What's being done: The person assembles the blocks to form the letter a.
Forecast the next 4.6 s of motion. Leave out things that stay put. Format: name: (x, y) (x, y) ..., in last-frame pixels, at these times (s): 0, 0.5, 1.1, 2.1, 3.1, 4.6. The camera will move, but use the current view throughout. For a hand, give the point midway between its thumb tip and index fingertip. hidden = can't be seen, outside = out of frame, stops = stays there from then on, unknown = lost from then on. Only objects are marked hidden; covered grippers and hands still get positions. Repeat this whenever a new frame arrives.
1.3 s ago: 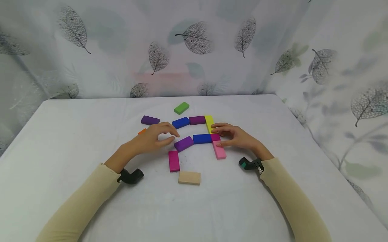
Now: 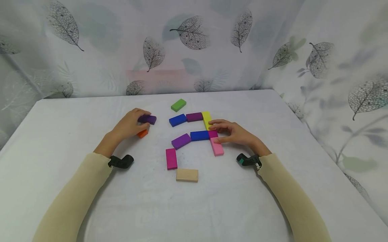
dark purple rectangular block: (147, 119) (147, 120) (147, 118) (158, 121) (181, 135) (211, 165)
left hand: (150, 120) (150, 120) (149, 119) (162, 122) (185, 135) (214, 168)

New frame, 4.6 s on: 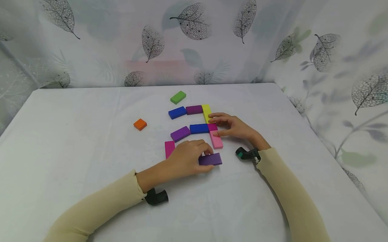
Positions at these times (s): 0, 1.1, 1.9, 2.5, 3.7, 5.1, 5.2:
dark purple rectangular block: (210, 159) (208, 164) (209, 166) stops
left hand: (214, 162) (212, 165) (212, 168) (202, 170) (178, 139) (147, 125) (147, 125)

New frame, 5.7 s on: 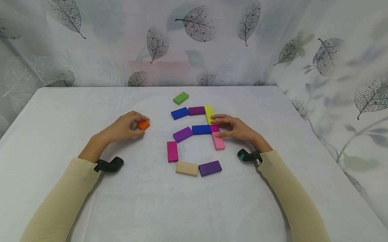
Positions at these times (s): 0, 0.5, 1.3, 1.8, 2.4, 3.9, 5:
small orange square block: (143, 125) (146, 126) (160, 121) (175, 123) (195, 125) (219, 155) (219, 156)
left hand: (147, 126) (147, 127) (161, 123) (176, 125) (198, 128) (220, 155) (216, 148)

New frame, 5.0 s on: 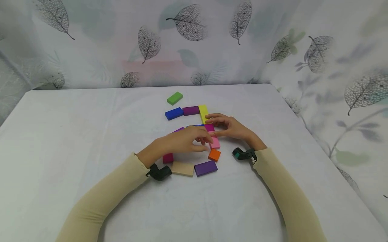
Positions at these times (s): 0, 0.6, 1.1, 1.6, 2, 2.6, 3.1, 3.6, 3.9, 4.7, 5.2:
left hand: (211, 148) (210, 152) (213, 155) (210, 153) (202, 142) (188, 118) (180, 107) (178, 101) stops

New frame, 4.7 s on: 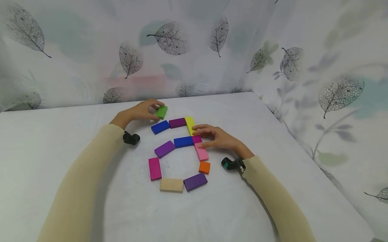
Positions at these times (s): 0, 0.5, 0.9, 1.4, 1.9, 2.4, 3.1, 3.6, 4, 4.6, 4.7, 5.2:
green rectangular block: (162, 112) (159, 113) (157, 112) (156, 113) (155, 115) (159, 120) (172, 130) (183, 139) (193, 150) (203, 173) (205, 177) (213, 197)
left hand: (163, 112) (161, 114) (159, 113) (158, 113) (157, 116) (161, 120) (174, 131) (185, 140) (196, 152) (206, 176) (207, 180) (215, 199)

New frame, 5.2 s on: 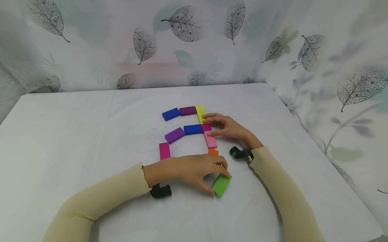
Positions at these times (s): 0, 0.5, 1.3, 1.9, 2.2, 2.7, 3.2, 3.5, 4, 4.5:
green rectangular block: (221, 184) (221, 189) (222, 191) (227, 190) (232, 176) (232, 163) (228, 164) stops
left hand: (223, 186) (221, 190) (225, 188) (228, 190) (232, 178) (234, 165) (230, 165) (229, 163) (229, 163) (219, 159)

